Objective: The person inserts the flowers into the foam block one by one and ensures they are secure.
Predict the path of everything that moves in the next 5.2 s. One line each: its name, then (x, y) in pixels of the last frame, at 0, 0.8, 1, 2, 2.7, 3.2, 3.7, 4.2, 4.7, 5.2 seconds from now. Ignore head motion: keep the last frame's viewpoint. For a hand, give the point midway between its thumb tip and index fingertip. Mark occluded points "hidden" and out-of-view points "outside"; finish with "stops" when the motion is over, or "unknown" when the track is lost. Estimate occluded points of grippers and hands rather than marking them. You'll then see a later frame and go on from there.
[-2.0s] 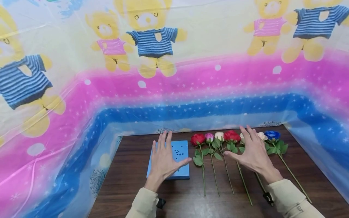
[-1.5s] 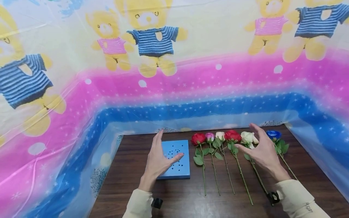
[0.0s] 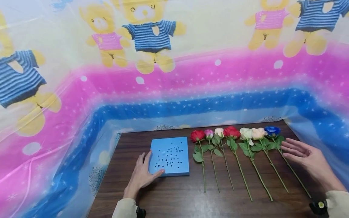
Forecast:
blue rose: (280, 152) (280, 152) (280, 152) (280, 152) (278, 152) (286, 150) (287, 145) (283, 131) (281, 123) (274, 117)
right hand: (276, 143) (281, 154) (281, 156) (276, 161) (276, 162) (279, 160) (277, 151) (272, 141) (268, 135) (262, 131)

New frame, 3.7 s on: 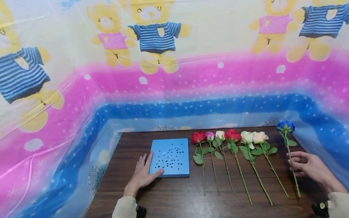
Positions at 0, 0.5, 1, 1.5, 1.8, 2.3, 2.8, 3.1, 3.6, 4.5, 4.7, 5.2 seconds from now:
blue rose: (288, 149) (285, 135) (283, 127) (276, 121) (270, 117) (252, 113) (240, 111) (231, 109) (215, 106) (189, 110) (184, 111) (171, 113)
right hand: (278, 156) (273, 144) (269, 139) (263, 134) (257, 130) (241, 124) (229, 122) (221, 121) (207, 118) (184, 121) (178, 122) (167, 125)

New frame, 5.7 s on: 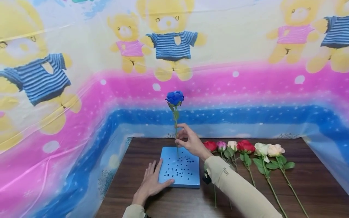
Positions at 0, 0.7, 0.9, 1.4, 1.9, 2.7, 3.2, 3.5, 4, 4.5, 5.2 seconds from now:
blue rose: (176, 120) (171, 122) (170, 123) (167, 126) (166, 126) stops
right hand: (172, 133) (167, 134) (166, 134) (164, 137) (162, 139) (165, 138) (169, 138) (175, 136) (190, 132) (205, 130) (231, 128)

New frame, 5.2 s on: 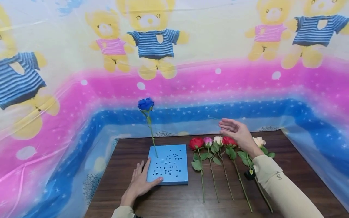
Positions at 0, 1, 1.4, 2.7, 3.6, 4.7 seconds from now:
peach rose: (266, 163) (266, 163) (266, 163) (266, 163) (266, 163) (271, 157)
right hand: (215, 124) (248, 127) (256, 132) (259, 159) (257, 163) (261, 155)

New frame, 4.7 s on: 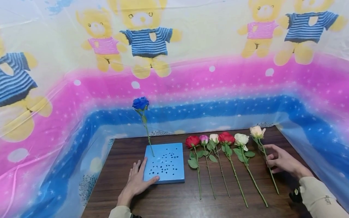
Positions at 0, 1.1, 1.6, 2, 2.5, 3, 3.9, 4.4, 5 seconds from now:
peach rose: (265, 153) (262, 128) (255, 118) (249, 113) (238, 112) (222, 112) (194, 113) (186, 114) (175, 117)
right hand: (256, 152) (254, 130) (246, 121) (241, 117) (230, 117) (215, 117) (189, 118) (181, 120) (172, 124)

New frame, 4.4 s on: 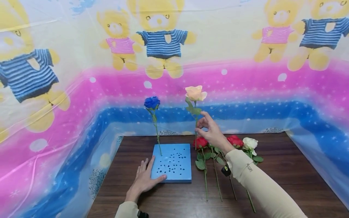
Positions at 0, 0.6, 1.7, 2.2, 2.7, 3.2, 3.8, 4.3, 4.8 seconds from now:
peach rose: (196, 115) (186, 118) (173, 122) (172, 123) (170, 125) (169, 126) stops
right hand: (191, 121) (182, 125) (169, 128) (169, 128) (167, 130) (166, 132) (167, 137) (171, 136) (183, 133)

